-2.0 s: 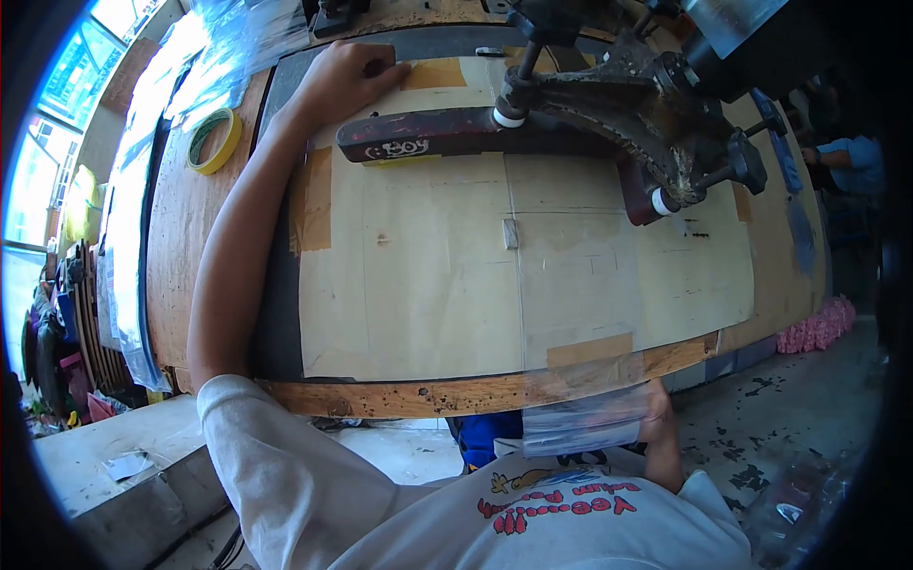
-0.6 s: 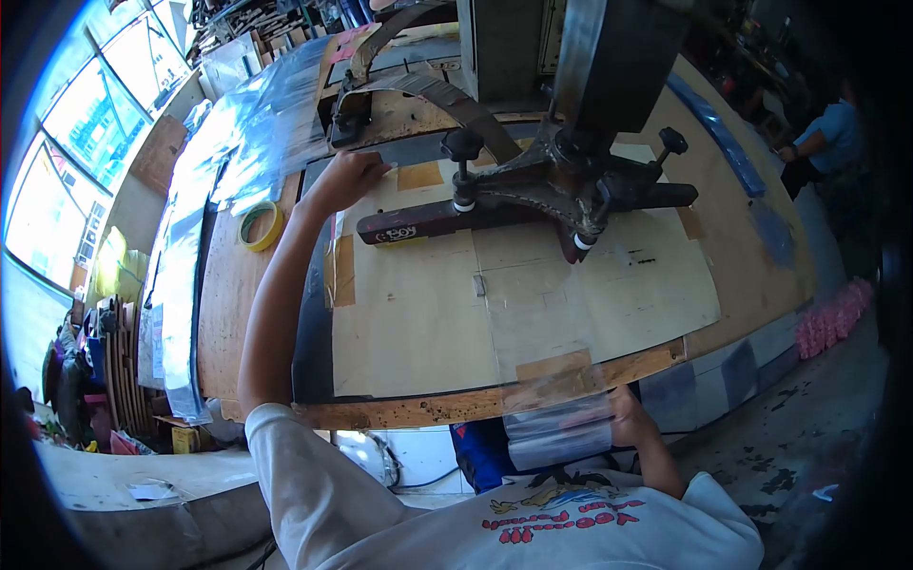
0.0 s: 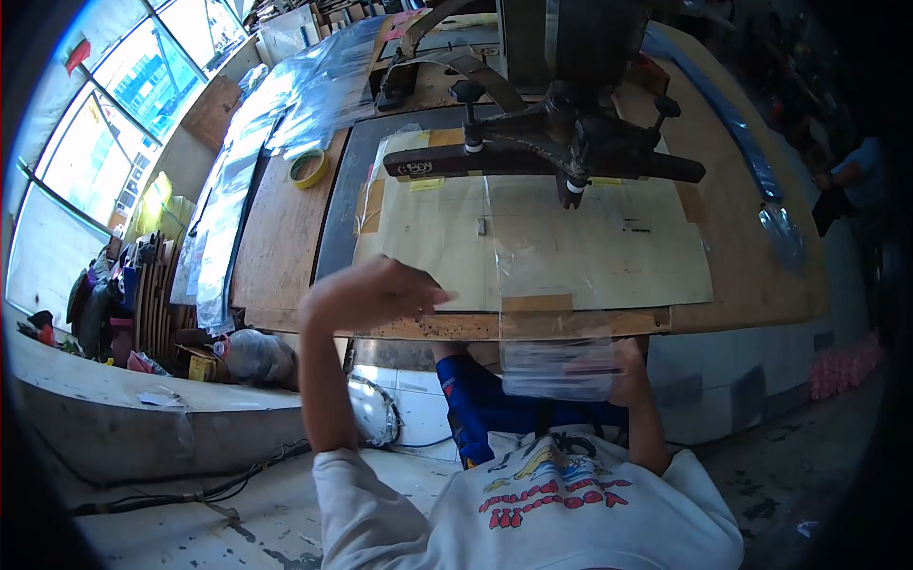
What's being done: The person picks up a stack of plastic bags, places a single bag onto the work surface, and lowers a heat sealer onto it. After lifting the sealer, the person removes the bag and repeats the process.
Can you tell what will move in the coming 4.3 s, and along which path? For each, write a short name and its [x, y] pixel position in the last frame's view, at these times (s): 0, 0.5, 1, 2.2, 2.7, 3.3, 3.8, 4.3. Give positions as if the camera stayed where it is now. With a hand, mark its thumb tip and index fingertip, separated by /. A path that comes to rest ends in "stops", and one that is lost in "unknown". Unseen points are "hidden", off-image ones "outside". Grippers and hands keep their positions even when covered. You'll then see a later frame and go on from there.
stack of clear plastic bags: [556, 359] [611, 449] [568, 443] [608, 343] [618, 356] [546, 405] [530, 432] [527, 470]
left hand: [440, 294]/[439, 297] [572, 338]/[589, 299] [515, 285]/[418, 160] [531, 419]/[494, 389] [494, 475]/[497, 463] [509, 316]/[525, 288] [488, 376]/[474, 357] [552, 423]/[528, 419]
right hand: [580, 383]/[572, 364] [622, 486]/[613, 480] [601, 446]/[584, 440] [658, 344]/[667, 316] [675, 328]/[683, 307] [563, 466]/[558, 457] [570, 466]/[571, 458] [568, 487]/[567, 483]

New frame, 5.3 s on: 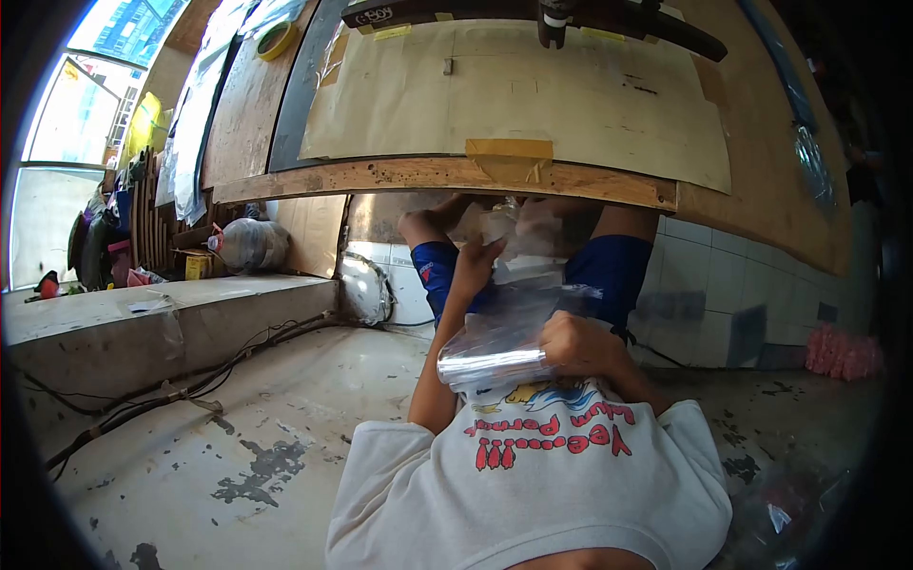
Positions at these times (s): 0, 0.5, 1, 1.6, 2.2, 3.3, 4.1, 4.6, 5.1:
stack of clear plastic bags: [499, 345] [464, 321] [491, 315] [460, 292] [419, 274] [465, 267] [519, 297] [538, 233] [504, 210]
left hand: [502, 245]/[499, 250] [232, 320]/[232, 301] [357, 295]/[415, 293] [402, 269]/[397, 212] [317, 287]/[286, 220] [375, 408]/[371, 382] [537, 183]/[504, 109] [539, 141]/[513, 72] [514, 84]/[503, 32]
right hand: [540, 370]/[544, 360] [537, 337]/[504, 325] [534, 330]/[501, 322] [524, 356]/[503, 349] [517, 336]/[495, 332] [507, 255]/[494, 240] [563, 344]/[541, 329] [566, 261]/[564, 229] [533, 242]/[524, 212]

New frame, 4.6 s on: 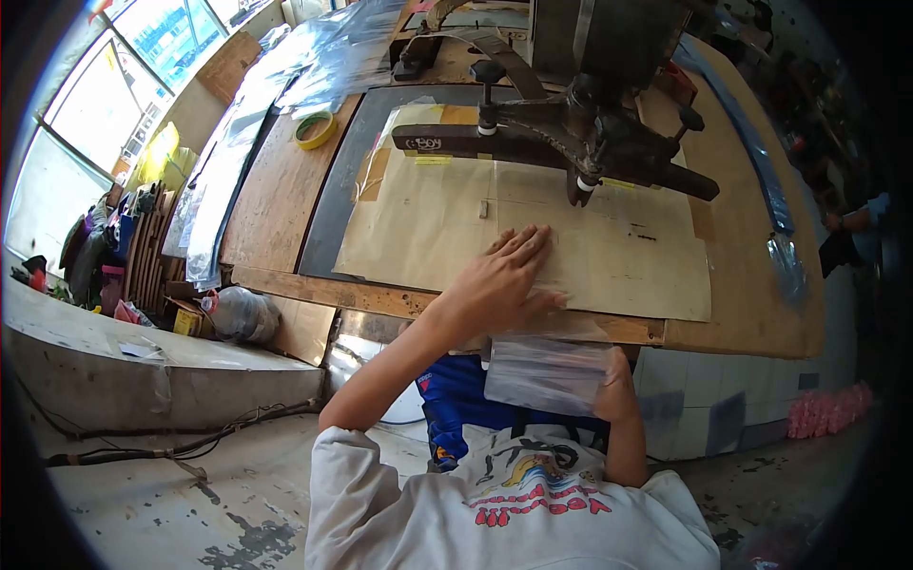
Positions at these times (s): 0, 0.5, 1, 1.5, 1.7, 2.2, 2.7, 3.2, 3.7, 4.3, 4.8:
stack of clear plastic bags: [546, 368] [524, 351] [517, 342] [512, 350] [511, 347] [514, 359] [521, 345] [540, 362] [527, 351] [525, 348] [515, 350]
left hand: [559, 294]/[542, 226] [541, 238]/[536, 183] [538, 238]/[532, 173] [535, 248]/[524, 174] [532, 249]/[521, 174] [531, 246]/[520, 181] [531, 228]/[516, 169] [450, 100]/[458, 103] [484, 127]/[497, 116] stops
right hand: [565, 388]/[566, 362] [544, 377]/[538, 353] [548, 371]/[552, 354] [556, 398]/[564, 383] [556, 391]/[553, 384] [558, 398]/[547, 387] [559, 367]/[547, 353] [577, 362]/[565, 352] [597, 363]/[590, 360] [596, 369]/[592, 366] [585, 395]/[582, 390]

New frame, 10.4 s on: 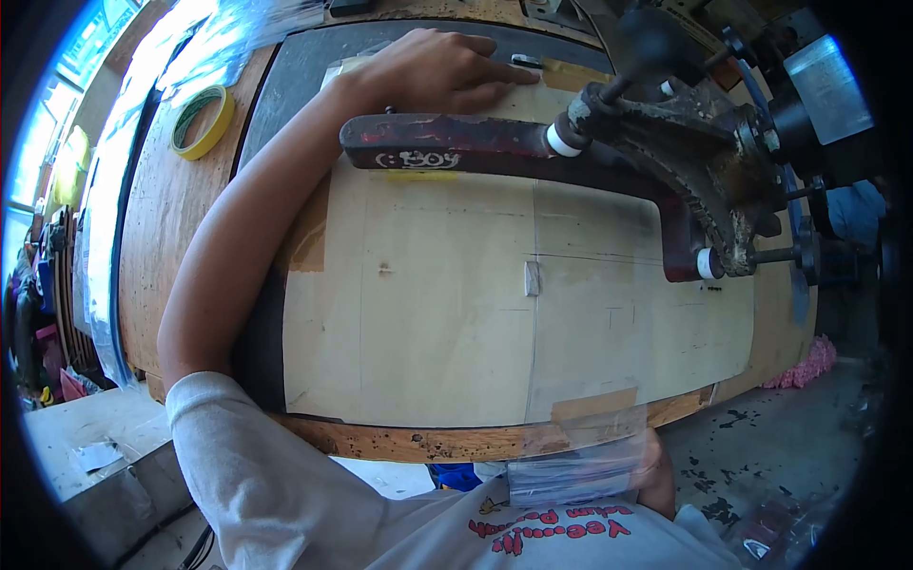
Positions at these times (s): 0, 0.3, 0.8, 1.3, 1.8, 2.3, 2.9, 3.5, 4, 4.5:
left hand: [504, 82]/[516, 71] [502, 83]/[508, 75] [503, 88]/[526, 72] [502, 91]/[524, 74] [500, 92]/[525, 74] [502, 89]/[523, 75] [499, 87]/[522, 72] [501, 86]/[520, 74] [499, 90]/[522, 74] [488, 81]/[478, 71]
right hand: [619, 469]/[631, 463] [620, 463]/[618, 444] [617, 474]/[623, 453] [617, 476]/[621, 455] [620, 478]/[618, 460] [614, 466]/[613, 449] [617, 476]/[629, 466] [621, 470]/[623, 450] [620, 473]/[619, 451] [609, 474]/[607, 449]

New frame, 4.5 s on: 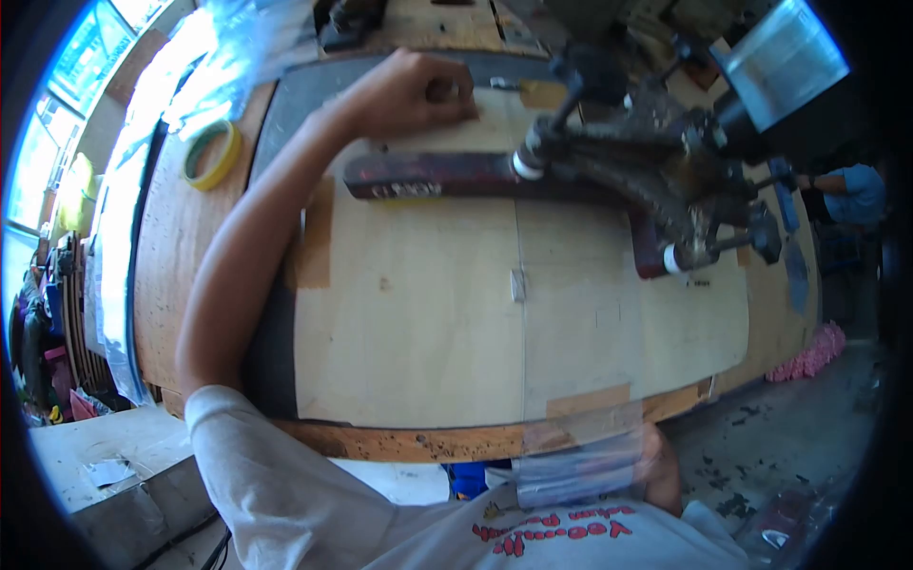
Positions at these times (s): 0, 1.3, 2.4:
left hand: [468, 108]/[459, 100] [414, 79]/[401, 80] [414, 79]/[403, 76]

